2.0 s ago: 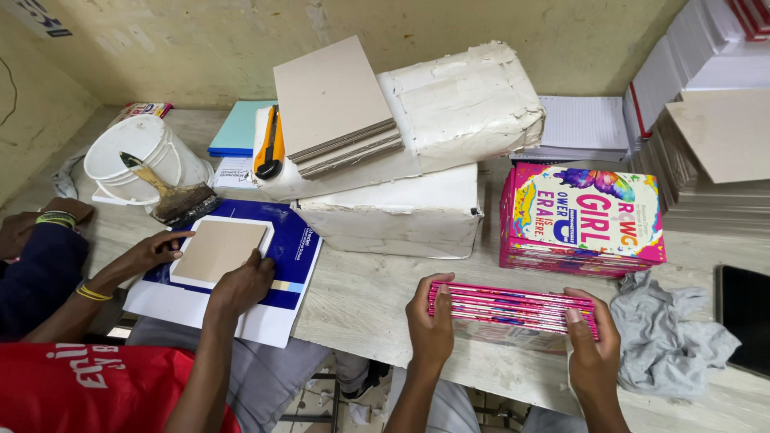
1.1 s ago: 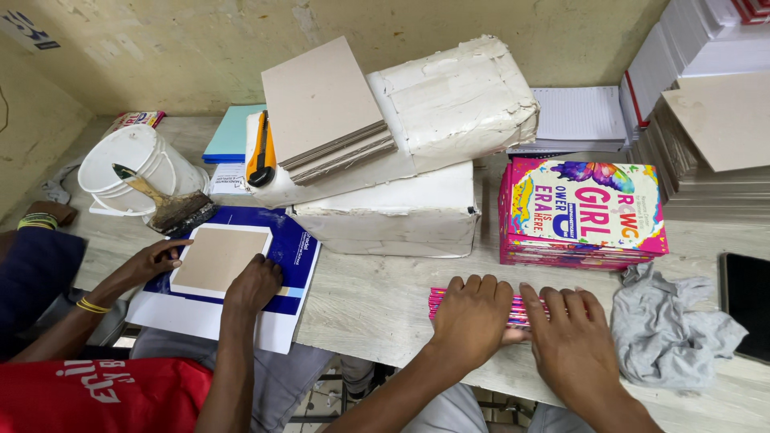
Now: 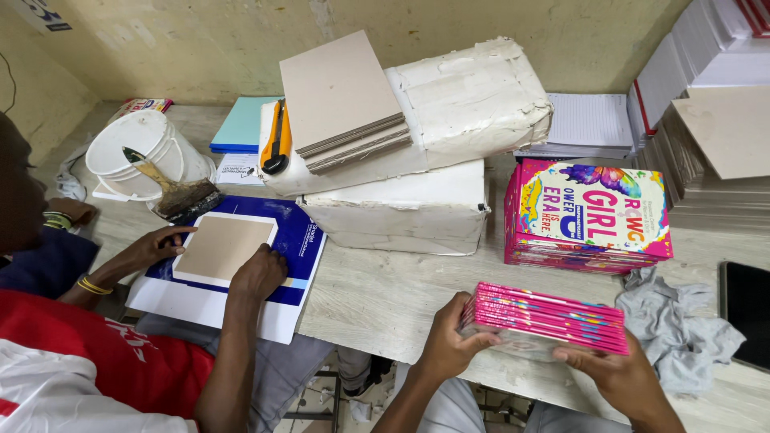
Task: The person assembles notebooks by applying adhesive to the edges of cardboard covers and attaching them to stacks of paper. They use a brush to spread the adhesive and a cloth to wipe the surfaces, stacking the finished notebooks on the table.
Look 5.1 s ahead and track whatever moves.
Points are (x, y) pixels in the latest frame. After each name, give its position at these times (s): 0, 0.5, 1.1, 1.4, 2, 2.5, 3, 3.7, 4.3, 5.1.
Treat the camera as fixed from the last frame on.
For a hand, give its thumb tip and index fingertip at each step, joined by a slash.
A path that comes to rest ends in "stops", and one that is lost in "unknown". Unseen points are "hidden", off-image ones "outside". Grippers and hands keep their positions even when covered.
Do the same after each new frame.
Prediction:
bundle of pink printed notebook covers: (545, 322) (534, 327) (535, 319) (531, 319) (528, 329) (522, 328) (524, 330) (532, 337) (522, 344) (565, 305)
left hand: (502, 337)/(483, 313) (564, 341)/(534, 263) (574, 366)/(543, 271) (572, 359)/(540, 301) (462, 328)/(455, 296) (467, 334)/(454, 315) (547, 361)/(518, 291) (522, 366)/(499, 323) (465, 356)/(456, 309) (495, 300)/(488, 283)
right hand: (558, 353)/(562, 335) (550, 352)/(551, 325) (559, 368)/(567, 301) (570, 359)/(567, 304) (572, 360)/(574, 328) (569, 358)/(576, 327) (567, 360)/(574, 325) (561, 365)/(568, 325) (560, 374)/(565, 328) (603, 347)/(603, 329)

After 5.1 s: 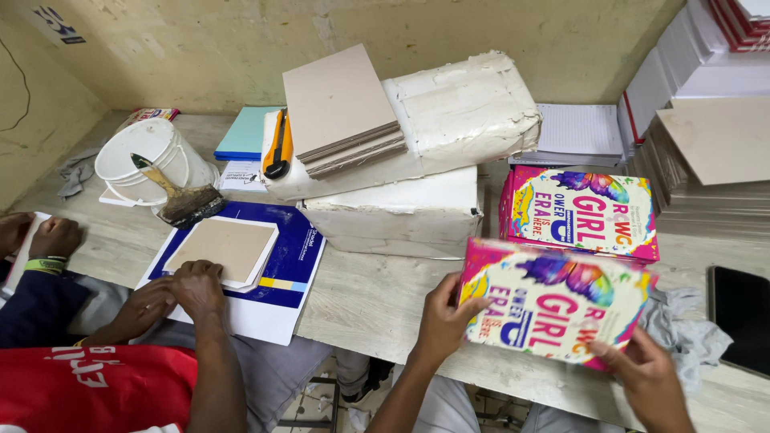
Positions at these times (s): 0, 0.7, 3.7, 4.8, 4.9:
bundle of pink printed notebook covers: (553, 303) (599, 196) (584, 208) stops
cardboard cover with white and pink paper edges: (221, 250) hidden (432, 359) (511, 343) (512, 344)
left hand: (488, 300)/(481, 285) (544, 217)/(516, 188) (394, 349)/(410, 337) (471, 298)/(474, 283) (471, 299)/(477, 285)
right hand: (595, 347)/(595, 329) (672, 213)/(661, 234) (593, 305)/(586, 287) (544, 329)/(549, 304) (544, 331)/(549, 302)

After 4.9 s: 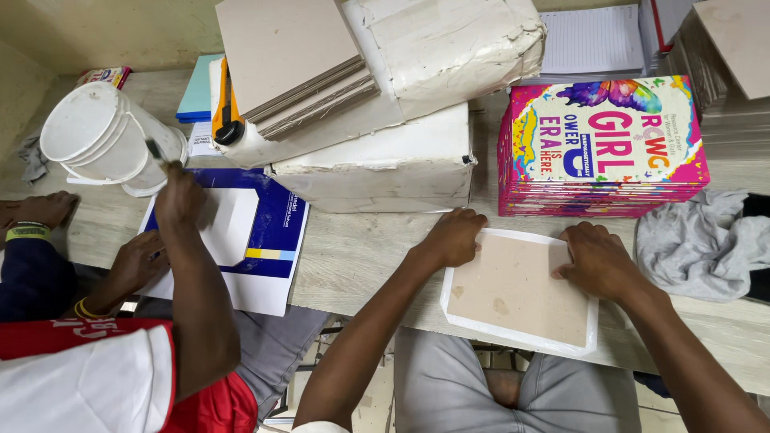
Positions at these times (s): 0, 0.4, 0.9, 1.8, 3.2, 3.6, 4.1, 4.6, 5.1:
cardboard cover with white and pink paper edges: (521, 290) (516, 293) (515, 299) (497, 313) (495, 316) (497, 318) (502, 315) (497, 315) (496, 313)
grey cloth: (700, 245) (700, 245) (700, 245) (640, 252) (621, 269) (627, 273) (593, 243) (574, 243) (558, 236)
left hand: (476, 246)/(481, 231) (511, 274)/(511, 237) (516, 260)/(525, 241) (533, 310)/(528, 286) (535, 318)/(525, 278) (524, 331)/(527, 279) (517, 304)/(504, 274) (513, 301)/(498, 274) (502, 291)/(488, 265)
right hand: (555, 274)/(561, 242) (548, 277)/(555, 250) (555, 283)/(557, 255) (558, 274)/(547, 267) (558, 308)/(548, 298) (548, 303)/(550, 310) (520, 273)/(513, 277) (559, 311)/(537, 308) (486, 252)/(481, 251)

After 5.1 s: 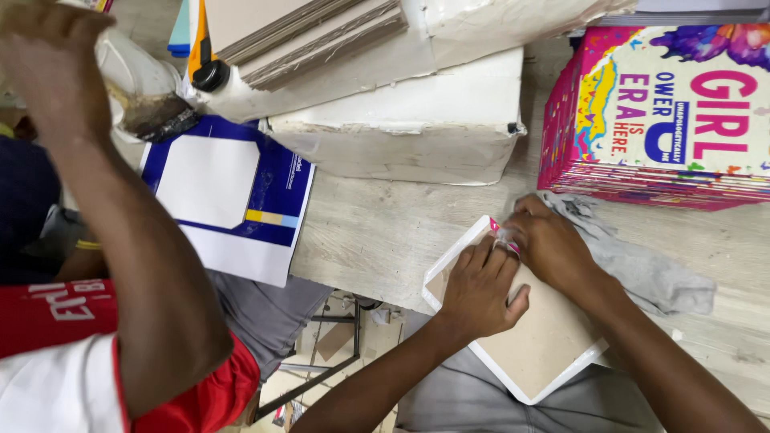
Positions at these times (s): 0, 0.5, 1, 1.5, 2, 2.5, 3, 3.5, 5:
cardboard cover with white and pink paper edges: (517, 310) (515, 310) (519, 312) (517, 311) (517, 313) (520, 311) (521, 311) (551, 327) (535, 317)
grey cloth: (632, 259) (643, 256) (630, 268) (630, 277) (708, 354) (723, 303) stops
left hand: (528, 289)/(515, 257) (526, 285)/(516, 255) (523, 282)/(512, 262) (523, 282)/(506, 274) (520, 281)/(509, 268) (443, 338)/(437, 334) (475, 325)/(478, 324) (493, 294)/(497, 275) (561, 319)/(593, 291)
right hand: (514, 239)/(507, 237) (553, 272)/(537, 266) (511, 237)/(507, 234) (507, 232)/(493, 220) (612, 326)/(613, 343) (668, 287)/(677, 254) (580, 328)/(582, 311) (583, 306)/(597, 281) (670, 348)/(682, 327)

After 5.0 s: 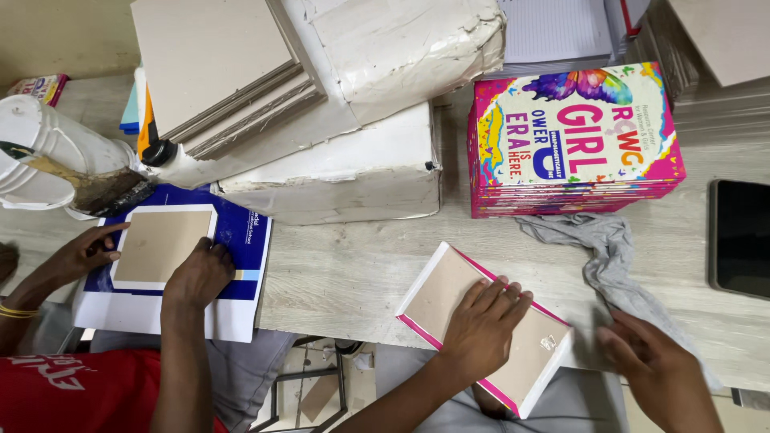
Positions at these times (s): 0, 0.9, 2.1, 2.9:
grey cloth: (608, 265) (574, 265) (540, 242) (583, 268)
left hand: (507, 326)/(528, 295) (496, 325)/(516, 304) (499, 315)/(508, 290) (501, 324)/(481, 277)
right hand: (603, 337)/(612, 316) (551, 324)/(556, 330) (541, 302)/(537, 304) (566, 324)/(562, 331)

